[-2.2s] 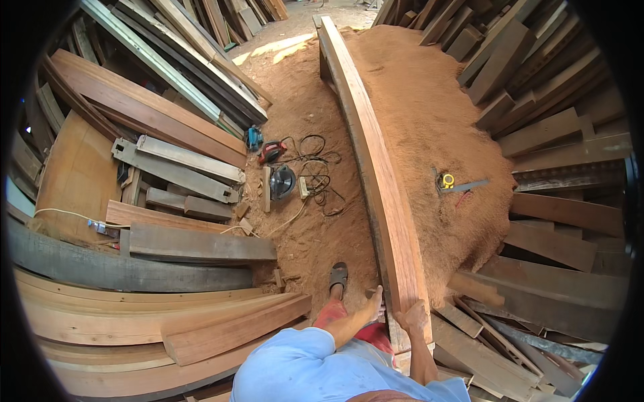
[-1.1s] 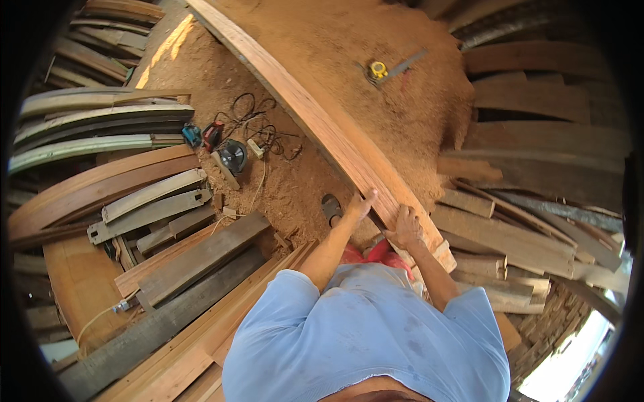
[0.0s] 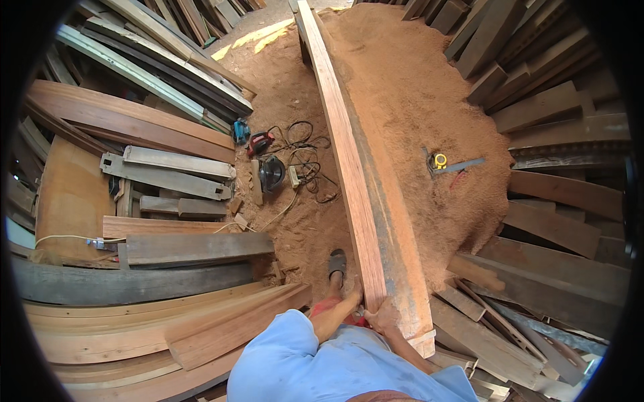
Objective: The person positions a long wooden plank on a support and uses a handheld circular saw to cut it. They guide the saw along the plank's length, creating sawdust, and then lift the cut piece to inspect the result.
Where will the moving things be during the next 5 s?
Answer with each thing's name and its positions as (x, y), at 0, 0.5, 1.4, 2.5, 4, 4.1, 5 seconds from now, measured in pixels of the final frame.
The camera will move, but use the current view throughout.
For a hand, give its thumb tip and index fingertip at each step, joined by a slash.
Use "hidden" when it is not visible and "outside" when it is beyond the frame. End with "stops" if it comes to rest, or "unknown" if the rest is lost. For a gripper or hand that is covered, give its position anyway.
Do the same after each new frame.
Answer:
long reddish wooden plank: (347, 156) (341, 157) (340, 155) (341, 150) (361, 147) (361, 144) (368, 124)
right hand: (362, 313)/(389, 302) (365, 302)/(372, 290) (369, 307)/(366, 307) (369, 299)/(366, 300) (411, 294)/(401, 300) (412, 292)/(403, 298) (393, 216)/(413, 211)

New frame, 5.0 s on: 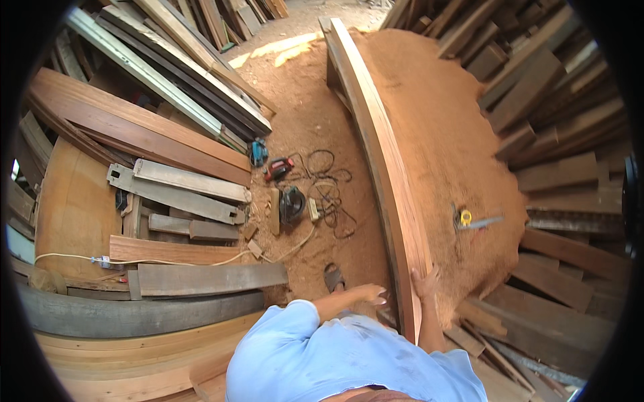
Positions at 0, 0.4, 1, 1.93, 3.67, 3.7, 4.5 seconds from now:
long reddish wooden plank: (393, 166) (406, 195) (384, 144) (384, 144) (351, 105) (351, 104) (345, 80)
left hand: (383, 301)/(381, 290) (273, 246)/(273, 252) (298, 210)/(298, 215) (300, 149)/(301, 155) (335, 42)/(331, 51) (336, 42)/(332, 51) (331, 33)/(325, 40)
right hand: (417, 270)/(435, 265) (421, 263)/(427, 273) (424, 182)/(426, 193) (370, 107)/(379, 112) (342, 48)/(352, 52) (341, 47)/(351, 51) (343, 39)/(347, 45)

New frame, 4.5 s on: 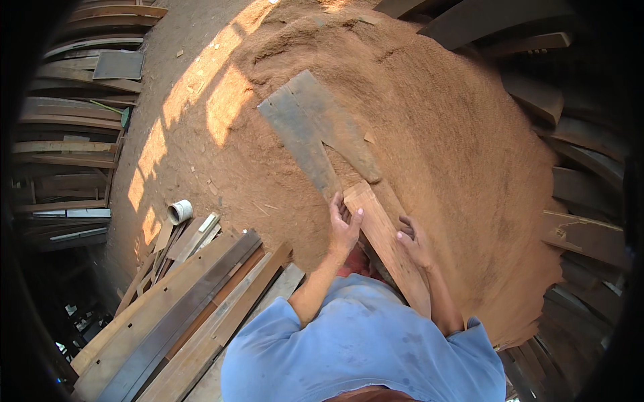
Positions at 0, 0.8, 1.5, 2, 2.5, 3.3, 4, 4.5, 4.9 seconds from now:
long reddish wooden plank: (411, 286) (411, 289) (422, 311) (427, 329) (425, 333) (430, 365) (409, 384) stops
left hand: (355, 208)/(336, 197) (371, 224)/(366, 217) (372, 218)/(359, 200) (392, 230)/(371, 213) (385, 227)/(362, 210) (412, 294)/(437, 284) (329, 246)/(324, 237) (308, 283)/(302, 280) (306, 286)/(301, 283)
right hand: (396, 230)/(399, 215) (354, 185)/(359, 185) (409, 239)/(414, 226) (417, 302)/(437, 283) (411, 299)/(431, 285) (427, 313)/(444, 308) (440, 306)/(445, 307) stops

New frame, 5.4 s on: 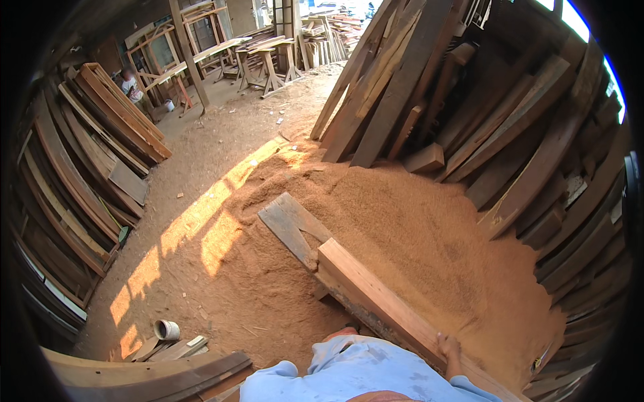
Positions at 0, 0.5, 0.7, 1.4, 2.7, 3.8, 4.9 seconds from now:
long reddish wooden plank: (413, 324) (413, 324) (413, 324) (413, 324) (475, 363) (443, 335) (467, 352)
left hand: (303, 369)/(297, 369) (303, 363)/(298, 363) (301, 360)/(296, 361) (295, 358)/(290, 359) (362, 302)/(359, 300) (384, 325)/(401, 305) (404, 300)/(374, 291)
right hand: (440, 334)/(445, 340) (440, 335)/(447, 341) (440, 336)/(445, 342) (439, 336)/(445, 343) (424, 329)/(436, 329) (408, 342)/(419, 320) (459, 378)/(471, 355)

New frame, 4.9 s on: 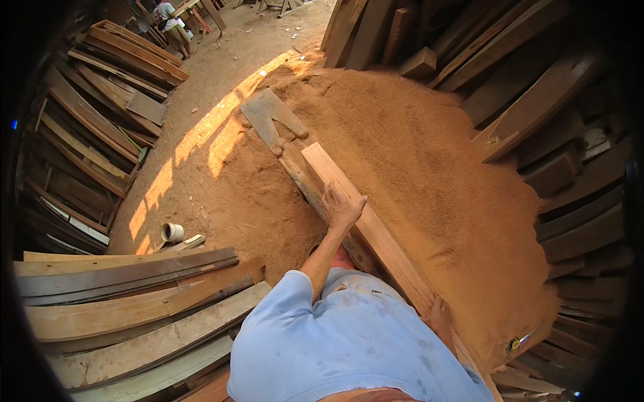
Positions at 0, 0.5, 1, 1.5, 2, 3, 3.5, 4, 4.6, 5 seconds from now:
long reddish wooden plank: (408, 276) (407, 281) (388, 261) (390, 261) (386, 266) (375, 247) (414, 297) (443, 321) stops
left hand: (363, 198)/(330, 181) (362, 197)/(339, 174) (341, 177)/(321, 153) (338, 172)/(313, 151) (340, 185)/(314, 168) (328, 171)/(305, 151) (378, 260)/(399, 245) (382, 277)/(402, 261) (416, 298)/(435, 279) (443, 326)/(447, 313)
right hand: (417, 318)/(438, 295) (421, 320)/(439, 307) (404, 303)/(425, 289) (392, 287)/(410, 267) (399, 295)/(414, 277) (378, 277)/(403, 258) (362, 280)/(383, 274) (356, 333)/(354, 338) (345, 347)/(343, 347) (347, 362)/(343, 358)

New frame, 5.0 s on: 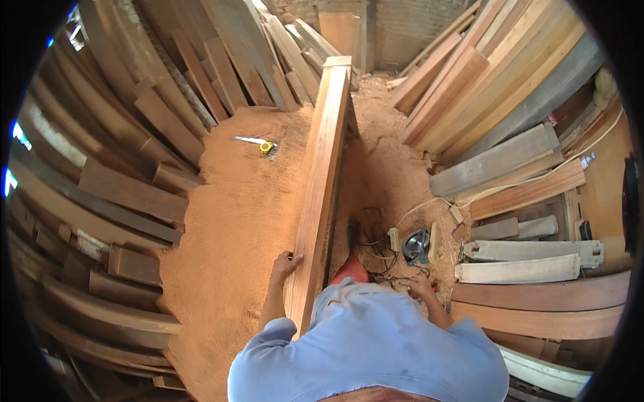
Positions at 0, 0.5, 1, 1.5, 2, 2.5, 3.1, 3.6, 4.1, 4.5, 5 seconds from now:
left hand: (304, 257)/(295, 257) (317, 206)/(309, 211) (322, 199)/(313, 206) (345, 146)/(327, 133) (361, 137)/(346, 136) (393, 130)/(387, 124) (409, 113)/(406, 114) (408, 119)/(404, 120) (397, 138)/(398, 139) (393, 155)/(402, 158) (415, 153)/(425, 155)
right hand: (409, 286)/(410, 290) (421, 223)/(420, 229) (428, 234)/(435, 238) (417, 87)/(411, 87) outside outside (508, 46)/(507, 52) (384, 195)/(379, 197) (401, 232)/(396, 234) (407, 260)/(403, 260) (399, 265)/(399, 268)

